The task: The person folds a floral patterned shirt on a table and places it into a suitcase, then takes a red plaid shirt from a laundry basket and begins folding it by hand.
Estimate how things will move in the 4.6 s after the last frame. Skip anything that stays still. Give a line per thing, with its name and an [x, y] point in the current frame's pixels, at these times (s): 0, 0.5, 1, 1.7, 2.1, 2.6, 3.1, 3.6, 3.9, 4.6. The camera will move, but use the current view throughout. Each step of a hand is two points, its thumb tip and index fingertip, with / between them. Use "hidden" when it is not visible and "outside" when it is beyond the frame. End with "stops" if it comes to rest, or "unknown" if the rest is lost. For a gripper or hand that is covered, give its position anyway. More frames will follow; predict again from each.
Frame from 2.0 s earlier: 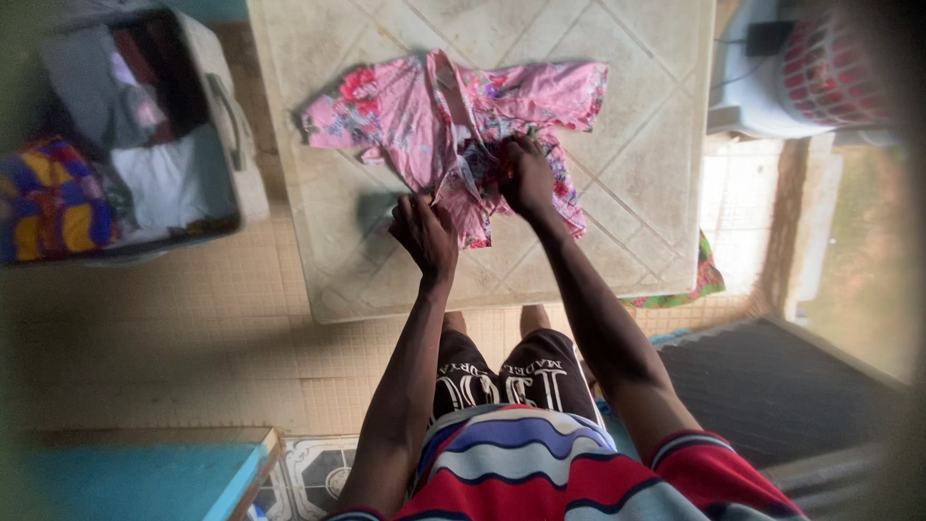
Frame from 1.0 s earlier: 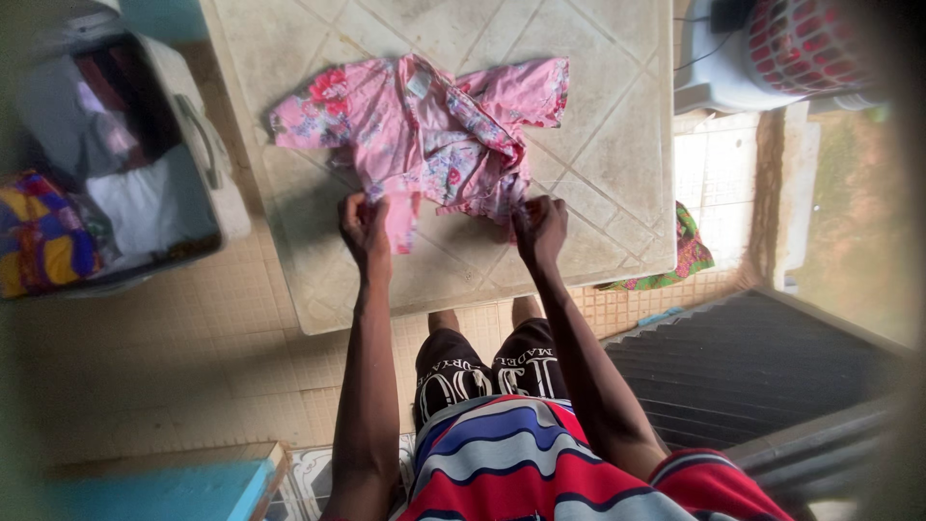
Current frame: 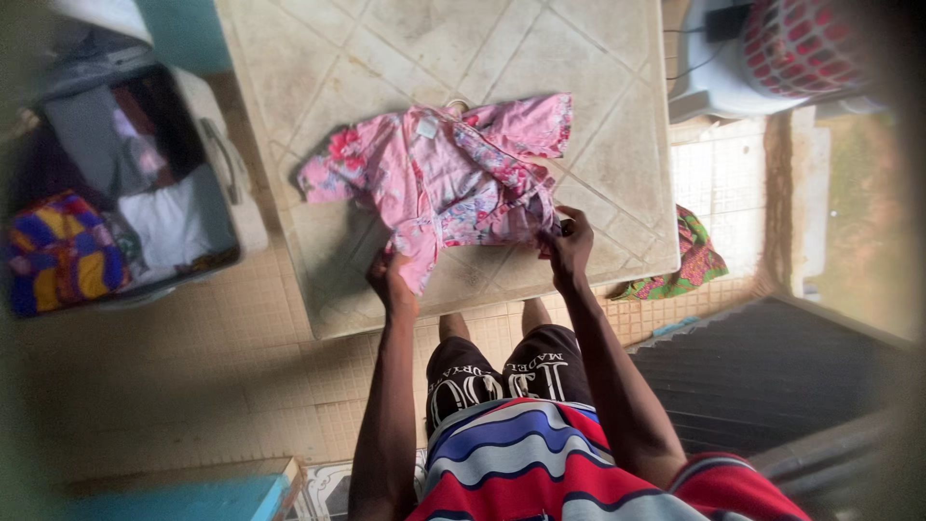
pink floral shirt: [449, 182] [445, 194] [460, 199] [465, 202] [461, 206] [461, 201] [464, 184] [462, 180] [464, 172] [464, 148]
left hand: [404, 250]/[398, 246] [404, 269]/[391, 273] [438, 285]/[411, 284] [488, 198]/[490, 178] [465, 150]/[466, 128] [471, 137]/[468, 149] [454, 112]/[455, 115] [459, 110]/[456, 105] [454, 104]/[449, 101] [469, 108]/[450, 69]
right hand: [541, 231]/[555, 212] [550, 220]/[565, 213] [563, 247]/[575, 224] [508, 146]/[507, 134] [505, 175]/[523, 156] [559, 150]/[559, 156] [574, 111]/[581, 98] [582, 73]/[584, 56] [569, 98]/[594, 78] [598, 93]/[603, 88]

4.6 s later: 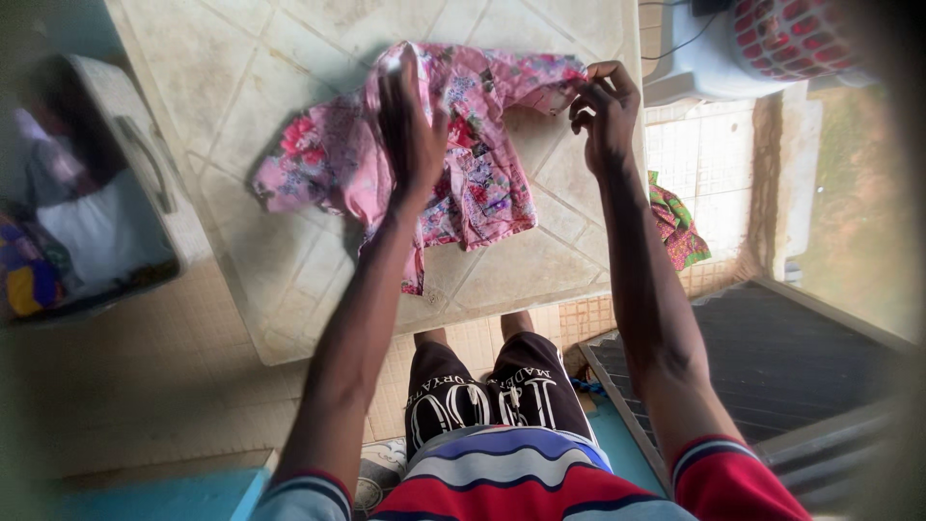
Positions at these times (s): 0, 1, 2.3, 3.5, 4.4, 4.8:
pink floral shirt: [431, 151] [387, 190] [454, 262] [439, 268] [439, 269] [432, 272]
left hand: [436, 103]/[410, 59] [389, 257]/[382, 241] [412, 360]/[405, 359] [383, 355]/[379, 360] [372, 358]/[367, 360] [369, 366]/[366, 366]
right hand: [580, 86]/[586, 81] [553, 164]/[579, 130] [457, 342]/[439, 320] [435, 321]/[439, 293] [454, 350]/[462, 335] [399, 314]/[401, 278]

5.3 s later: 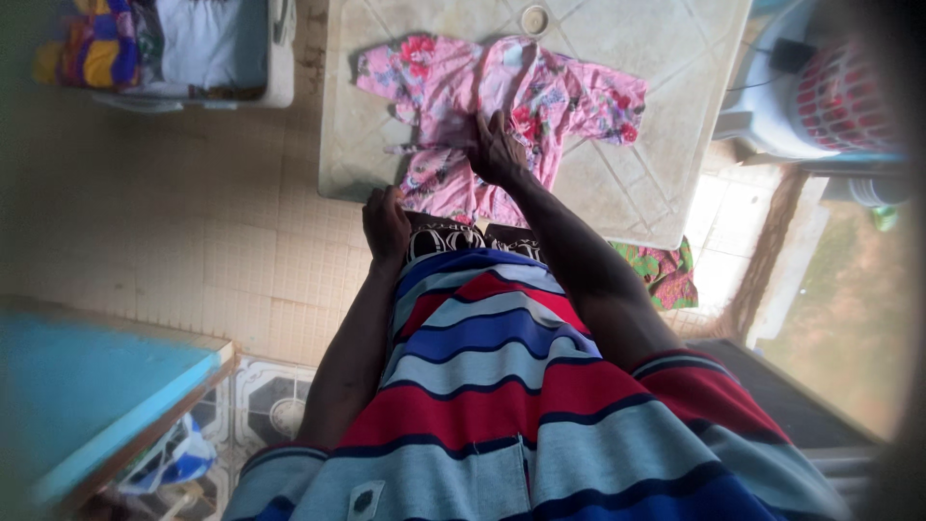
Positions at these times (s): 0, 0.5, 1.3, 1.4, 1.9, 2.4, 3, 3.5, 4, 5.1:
pink floral shirt: [489, 124] [487, 137] [492, 155] stops
left hand: [396, 207]/[398, 201] [396, 209]/[394, 207] [498, 156]/[499, 156] [483, 155]/[485, 156] [483, 169]/[493, 169] [478, 173]/[482, 172] [471, 176]/[471, 167] [472, 159]/[469, 158] [471, 151]/[469, 149] [484, 168]/[484, 159]
right hand: [469, 153]/[478, 112] [537, 128]/[544, 125] [526, 148]/[536, 125] [526, 161]/[540, 130] [533, 151]/[530, 161] [488, 157]/[482, 129] [497, 175]/[494, 148] [485, 164]/[484, 146] [483, 164]/[478, 153] [504, 151]/[497, 138]

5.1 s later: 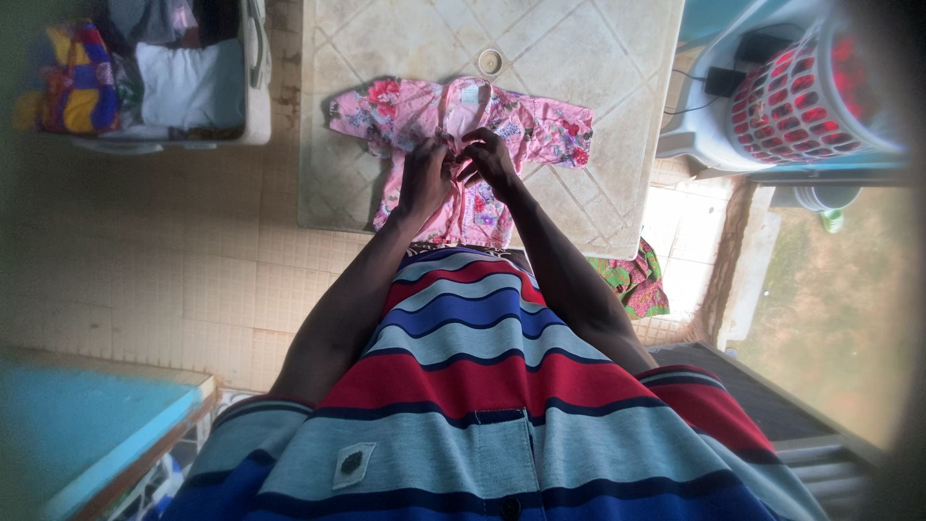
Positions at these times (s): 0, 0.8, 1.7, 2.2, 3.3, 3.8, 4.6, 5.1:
pink floral shirt: [456, 156] [455, 154] [451, 159] [452, 158] [452, 162] [452, 159] [434, 144] [422, 130]
left hand: [450, 164]/[450, 154] [439, 163]/[442, 171] [444, 159]/[438, 159] [439, 158]/[435, 157] [424, 157]/[421, 158] [439, 190]/[431, 167] [433, 226]/[424, 228] [425, 212]/[417, 215]
right hand: [470, 150]/[462, 139] [451, 181]/[458, 164] [455, 172]/[463, 182] [462, 174]/[462, 176] [492, 212]/[487, 216] [487, 208]/[497, 206] [490, 169]/[503, 178] [448, 54]/[455, 83]

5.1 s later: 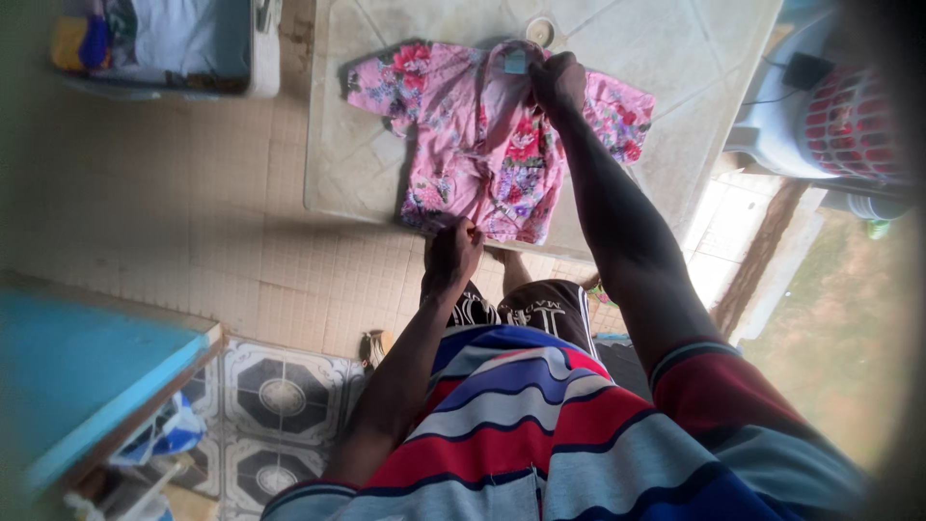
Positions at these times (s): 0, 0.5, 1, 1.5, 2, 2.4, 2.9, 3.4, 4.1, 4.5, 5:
pink floral shirt: [489, 139] [497, 111] [516, 108] [539, 100] [534, 109] [540, 103] [547, 90] [555, 90] [548, 103] [544, 103] [542, 110]
left hand: [481, 229]/[472, 231] [483, 211]/[472, 211] [541, 171]/[536, 138] [556, 132]/[549, 82] [568, 40]/[565, 31] [566, 40]/[564, 25] [563, 82]/[560, 77] [577, 127]/[581, 83] [563, 143]/[564, 100] [488, 65]/[480, 31] [473, 39]/[467, 18]
right hand: [531, 54]/[534, 88] [527, 77]/[531, 78] [573, 119]/[567, 117] [654, 105]/[664, 102] [709, 66]/[711, 79] [736, 44]/[732, 59] [582, 80]/[608, 44] [589, 72]/[615, 32] [573, 64]/[599, 17] [588, 58]/[615, 22] [588, 56]/[617, 15]

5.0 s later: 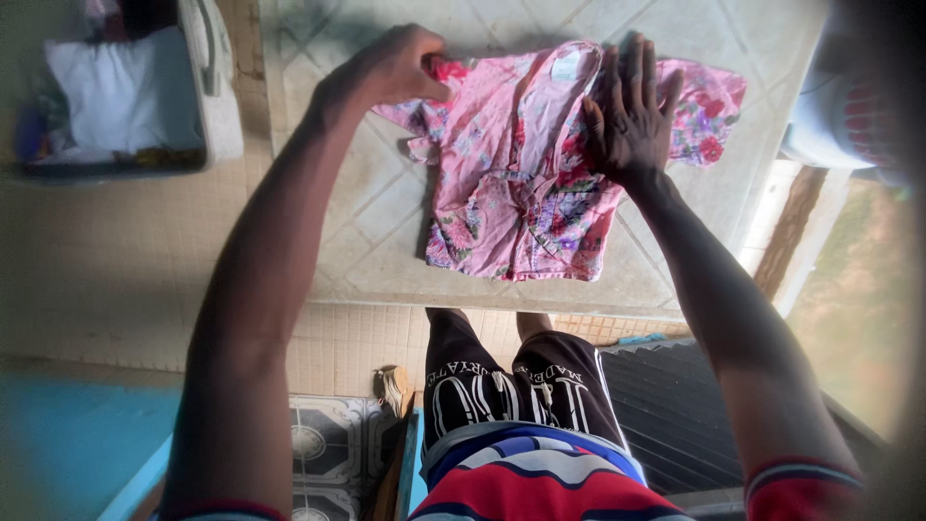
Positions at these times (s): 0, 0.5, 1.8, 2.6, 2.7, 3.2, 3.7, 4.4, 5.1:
left hand: [442, 89]/[432, 64] [441, 93]/[442, 43] [409, 84]/[382, 40] [515, 193]/[494, 147] [522, 182]/[497, 133] [514, 176]/[530, 137] [545, 202]/[528, 142] [516, 179]/[507, 126] [524, 185]/[518, 129]
right hand: [588, 98]/[619, 41] [588, 96]/[619, 42] [584, 96]/[615, 41] [583, 97]/[610, 46] [584, 99]/[612, 51] [569, 148]/[595, 103] [563, 177]/[590, 134] [545, 198]/[560, 153] [572, 151]/[596, 107]

